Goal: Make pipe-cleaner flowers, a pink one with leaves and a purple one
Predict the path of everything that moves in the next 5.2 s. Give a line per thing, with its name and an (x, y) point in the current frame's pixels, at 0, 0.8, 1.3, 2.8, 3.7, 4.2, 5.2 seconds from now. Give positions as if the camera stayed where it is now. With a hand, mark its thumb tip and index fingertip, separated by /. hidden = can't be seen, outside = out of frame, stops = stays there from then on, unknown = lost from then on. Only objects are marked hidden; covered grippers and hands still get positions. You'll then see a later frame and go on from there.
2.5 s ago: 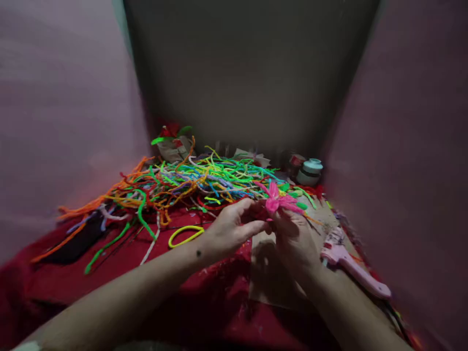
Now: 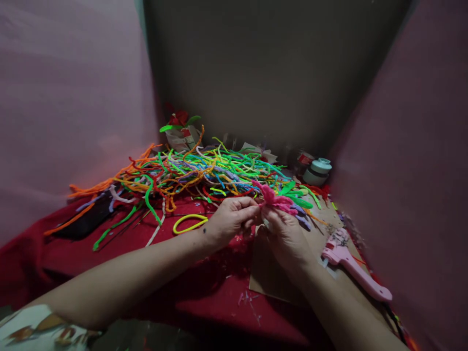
pink pipe-cleaner flower: (273, 199) (293, 189) (302, 187) (298, 190) (296, 193) (293, 192) (281, 200)
small thread spool: (266, 223) (282, 213) (288, 208) (284, 212) (283, 214) (280, 214) hidden
left hand: (264, 207)/(258, 220) (243, 195)/(243, 205) (239, 198)/(233, 206) (238, 199)/(233, 201) (235, 197)/(232, 197) (234, 195)/(232, 197) (266, 210)/(266, 212)
right hand: (261, 210)/(254, 208) (286, 198)/(277, 195) (294, 193)/(289, 192) (291, 199)/(284, 194) (289, 199)/(287, 195) (286, 200)/(281, 198) (273, 206)/(271, 206)

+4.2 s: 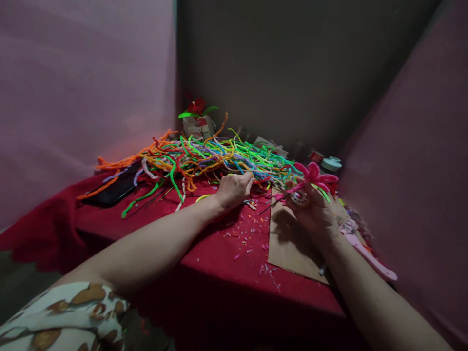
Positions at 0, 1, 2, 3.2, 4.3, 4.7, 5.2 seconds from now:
pink pipe-cleaner flower: (313, 177) (298, 186) (302, 177) (302, 180) (305, 178) (304, 181) (300, 180)
left hand: (252, 180)/(248, 184) (283, 195)/(282, 197) (296, 183)/(290, 190) (291, 192)/(289, 193) (289, 184)/(288, 188) (290, 192)/(290, 199) (288, 190)/(287, 199)
right hand: (306, 184)/(300, 183) (291, 191)/(289, 190) (293, 184)/(287, 182) (293, 187)/(291, 185) (299, 184)/(295, 185) (295, 186)/(290, 184) (293, 187)/(286, 185)

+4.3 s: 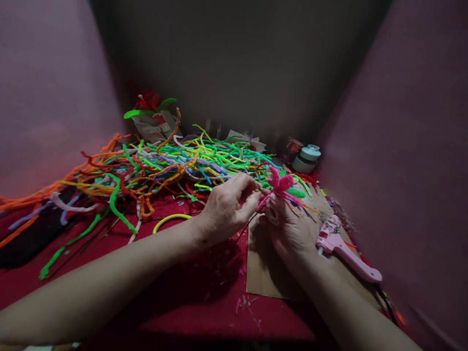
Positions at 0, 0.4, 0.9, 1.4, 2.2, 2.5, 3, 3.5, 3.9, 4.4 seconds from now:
pink pipe-cleaner flower: (279, 187) (279, 190) (275, 189) (277, 189) (277, 193) (272, 189) stops
small thread spool: (273, 214) hidden hidden hidden hidden hidden hidden hidden (268, 222) hidden
left hand: (261, 199)/(261, 202) (264, 205)/(266, 212) (263, 202)/(262, 213) (269, 202)/(263, 211) (260, 208)/(262, 213) (266, 200)/(256, 210) (261, 203)/(261, 215) (260, 209)/(263, 211) (265, 201)/(251, 217) (263, 216)/(265, 212)
right hand: (274, 196)/(270, 195) (269, 198)/(264, 196) (266, 200)/(260, 196) (268, 200)/(266, 195) (264, 202)/(263, 200) (264, 201)/(259, 198) (269, 205)/(265, 202) (264, 205)/(265, 199) (263, 204)/(261, 203) unknown

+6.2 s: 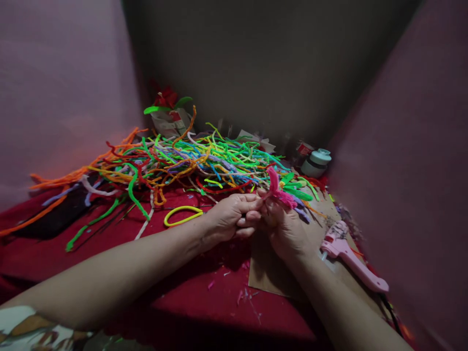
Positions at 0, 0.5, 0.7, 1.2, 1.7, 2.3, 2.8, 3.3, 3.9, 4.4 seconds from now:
left hand: (265, 205)/(263, 209) (263, 210)/(264, 218) (266, 203)/(262, 217) (270, 201)/(261, 213) (270, 212)/(271, 216) (263, 210)/(261, 205) (262, 205)/(264, 210) (262, 208)/(261, 216) (262, 207)/(265, 211) (258, 209)/(262, 212)
right hand: (268, 201)/(261, 197) (270, 202)/(263, 198) (263, 205)/(261, 199) (268, 201)/(265, 196) (269, 202)/(269, 199) (267, 201)/(266, 204) (267, 202)/(261, 198) (273, 200)/(267, 204) (274, 197)/(270, 204) (271, 198)/(262, 202)

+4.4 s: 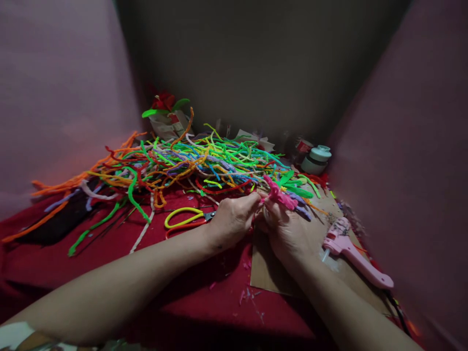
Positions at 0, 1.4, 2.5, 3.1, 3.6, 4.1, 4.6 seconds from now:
left hand: (258, 209)/(262, 211) (267, 201)/(266, 212) (266, 205)/(264, 212) (260, 207)/(264, 209) (266, 202)/(259, 213) (268, 207)/(268, 217) (262, 208)/(263, 218)
right hand: (270, 196)/(262, 201) (268, 205)/(268, 203) stops

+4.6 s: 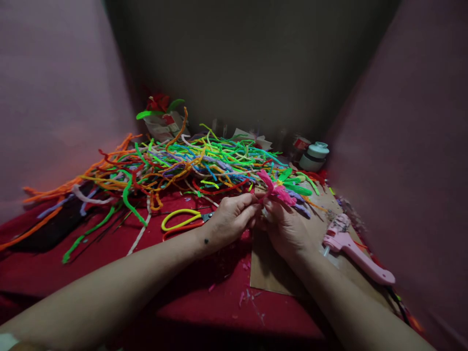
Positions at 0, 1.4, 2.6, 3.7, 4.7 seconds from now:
pink pipe-cleaner flower: (276, 190) (275, 189) (278, 189) (295, 193) (290, 197)
left hand: (260, 207)/(261, 218) (264, 208)/(263, 214) (261, 202)/(265, 207) (260, 204)/(253, 205) (281, 187)/(260, 203)
right hand: (265, 202)/(262, 198) (271, 209)/(270, 208) (267, 204)/(260, 201) (279, 198)/(280, 199) (279, 206)/(274, 210)

